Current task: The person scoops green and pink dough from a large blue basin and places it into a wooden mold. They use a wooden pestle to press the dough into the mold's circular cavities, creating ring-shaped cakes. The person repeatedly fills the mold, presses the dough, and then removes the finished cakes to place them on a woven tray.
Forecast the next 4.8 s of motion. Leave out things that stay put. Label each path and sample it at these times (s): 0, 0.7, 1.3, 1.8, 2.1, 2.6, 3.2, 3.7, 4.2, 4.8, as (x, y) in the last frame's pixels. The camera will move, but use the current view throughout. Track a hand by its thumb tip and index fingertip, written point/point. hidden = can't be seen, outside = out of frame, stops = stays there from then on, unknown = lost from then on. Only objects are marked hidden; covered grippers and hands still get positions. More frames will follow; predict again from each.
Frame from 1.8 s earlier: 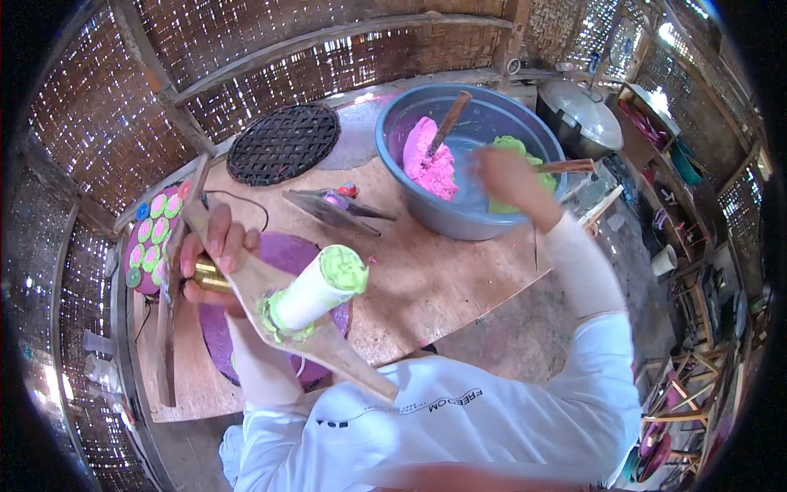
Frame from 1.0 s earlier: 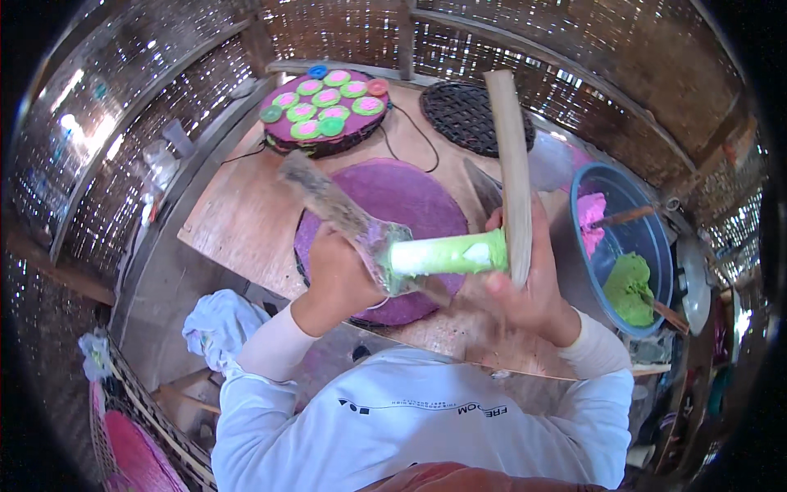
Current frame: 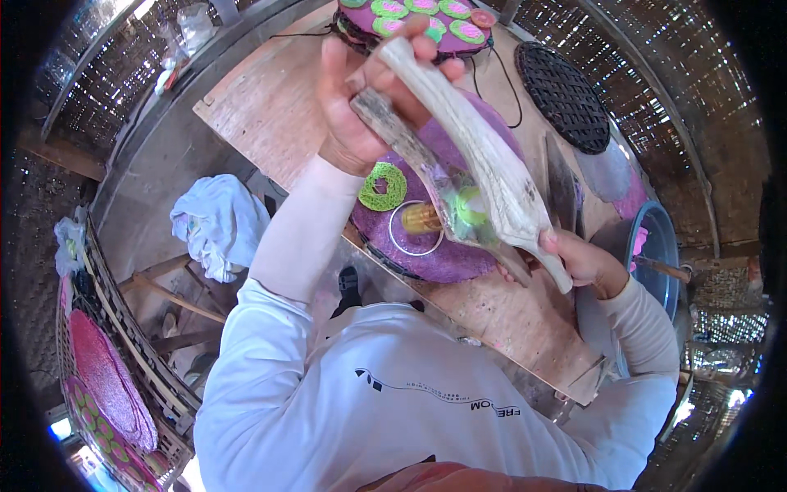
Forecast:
wooden press mold with brass tube: (455, 212) (408, 216) (427, 206) (405, 223) (452, 204) (339, 166) (347, 201) (526, 208) (525, 205) (445, 176)
wooden plunger with white pestle: (507, 197) (444, 207) (463, 203) (435, 210) (488, 201) (338, 120) (346, 160) (555, 217) (551, 217) (491, 167)
thin white ring: (416, 228) (416, 228) (416, 228) (416, 228) (416, 228) (415, 227) (466, 241) (401, 200) stops
round woven tray with purple mat: (437, 191) (437, 191) (437, 191) (437, 191) (437, 191) (437, 191) (437, 191) (437, 191) (436, 180) (442, 172)
left hand: (316, 42)/(423, 18) (337, 107)/(353, 123) (363, 106)/(368, 127) (335, 117)/(341, 135) (373, 119)/(420, 100) (374, 174)/(366, 146) (372, 206)/(366, 175) (358, 215)/(336, 203) (351, 208)/(336, 214) (321, 8)/outside
right hand: (543, 230)/(496, 245) (477, 230)/(476, 263) (490, 226)/(510, 254) (465, 231)/(492, 265) (508, 228)/(511, 254) (420, 259)/(428, 194) (471, 255)/(493, 196) (520, 277)/(510, 250) (525, 268)/(517, 248) (515, 215)/(485, 217)

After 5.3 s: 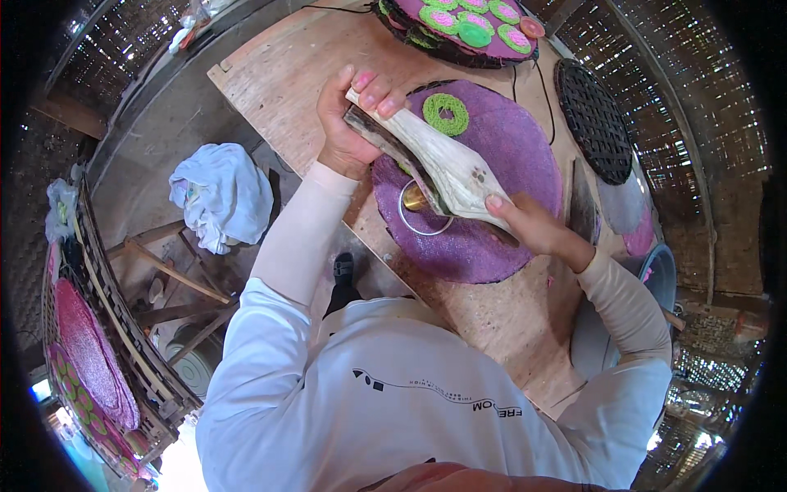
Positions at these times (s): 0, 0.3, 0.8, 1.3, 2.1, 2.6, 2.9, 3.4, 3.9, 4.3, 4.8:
wooden press mold with brass tube: (428, 193) (430, 205) (440, 191) (427, 213) (318, 166) (318, 182) (334, 182) (436, 237) (548, 301) (541, 287) (612, 280)
wooden plunger with white pestle: (460, 178) (458, 187) (466, 174) (453, 195) (314, 122) (311, 142) (331, 141) (485, 248) (618, 319) (661, 403) (657, 245)
thin white ring: (425, 208) (425, 208) (425, 208) (425, 208) (425, 204) (424, 205) (465, 206) hidden hidden hidden (462, 239)
left hand: (347, 68)/(352, 91) (350, 83)/(353, 104) (358, 73)/(357, 102) (344, 97)/(346, 125) (359, 160)/(355, 140) (352, 177)/(345, 156) (363, 169)/(355, 147) (470, 228)/(477, 190) (564, 277)/(572, 266) (527, 321)/(551, 299) (636, 249)/(649, 229)
right hand: (487, 196)/(493, 235) (484, 205)/(497, 246) (489, 201)/(512, 223) (480, 222)/(510, 241) (423, 234)/(448, 171) (421, 234)/(440, 186) (456, 238)/(490, 175) (582, 259)/(606, 223) (645, 268)/(663, 251) (693, 410)/(699, 406) (627, 338)/(633, 334)

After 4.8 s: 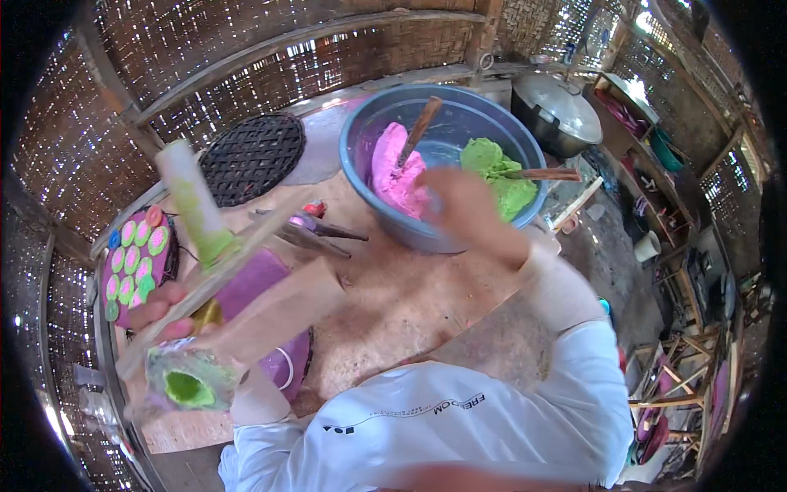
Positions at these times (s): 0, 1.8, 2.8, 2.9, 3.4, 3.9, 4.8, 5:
wooden press mold with brass tube: (197, 381) (218, 335) (251, 244) (244, 265) (224, 281) (227, 277) (218, 256) (178, 260)
wooden plunger with white pestle: (219, 261) (211, 263) (232, 211) (215, 222) (184, 255) (172, 255) (166, 250) (165, 225)
wooden spatula with green dough on it: (541, 175) (503, 155) (399, 247) (384, 243) (333, 280) (336, 247) (343, 290) (453, 231)
scoop of green dough: hidden (471, 203) (288, 229) (277, 245) (221, 282) (229, 277) (231, 258) (180, 256)
left hand: (189, 337)/(173, 323) (199, 301)/(172, 293) (300, 247)/(260, 218) (281, 260)/(242, 229) (234, 274)/(197, 248) (239, 273)/(216, 263) (218, 243)/(192, 238) (195, 259)/(173, 247)
right hand: (420, 208)/(421, 194) (493, 186)/(496, 185) (409, 243)/(413, 254) (393, 239)/(407, 241) (344, 275)/(326, 257) (308, 264)/(298, 252) (347, 293)/(344, 279) (463, 240)/(461, 234)

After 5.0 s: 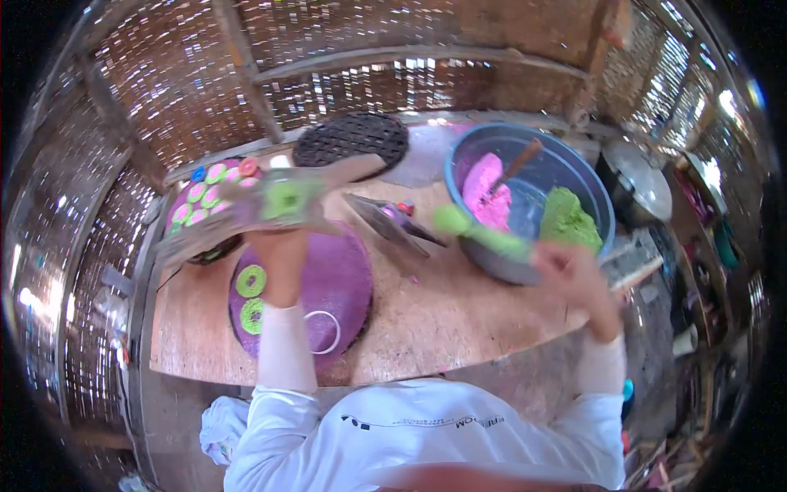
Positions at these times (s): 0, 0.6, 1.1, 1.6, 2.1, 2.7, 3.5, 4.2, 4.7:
wooden press mold with brass tube: (280, 200) (253, 246) (262, 275) (311, 334) (293, 319) (313, 186) (222, 322) (253, 349) (262, 351)
wooden plunger with white pestle: (280, 167) (354, 280) (432, 259) (349, 292) (332, 291) (330, 175) (234, 293) (254, 321) (264, 323)
round woven tray with purple mat: (301, 295) (301, 295) (301, 295) (301, 295) (301, 295) (310, 299) (295, 314) stops
wooden spatula with green dough on it: (526, 251) (601, 224) (601, 224) (601, 224) (601, 224) (601, 224) hidden hidden hidden
scoop of green dough: (284, 198) (271, 240) (263, 274) hidden hidden hidden hidden hidden hidden
left hand: (298, 205)/(280, 189) (260, 280)/(261, 248) (288, 278)/(275, 260) (345, 350)/(327, 326) (301, 326)/(283, 312) (251, 354)/(244, 349) (117, 305)/(125, 239) (180, 349)/(175, 317) (191, 344)/(193, 321)
right hand: (532, 261)/(531, 257) (506, 222)/(499, 220) (447, 245)/(402, 243) (355, 351)/(323, 243) (364, 349)/(344, 342) (339, 224)/(334, 217) (324, 314)/(317, 307) (294, 313)/(313, 321) (298, 319)/(327, 325)

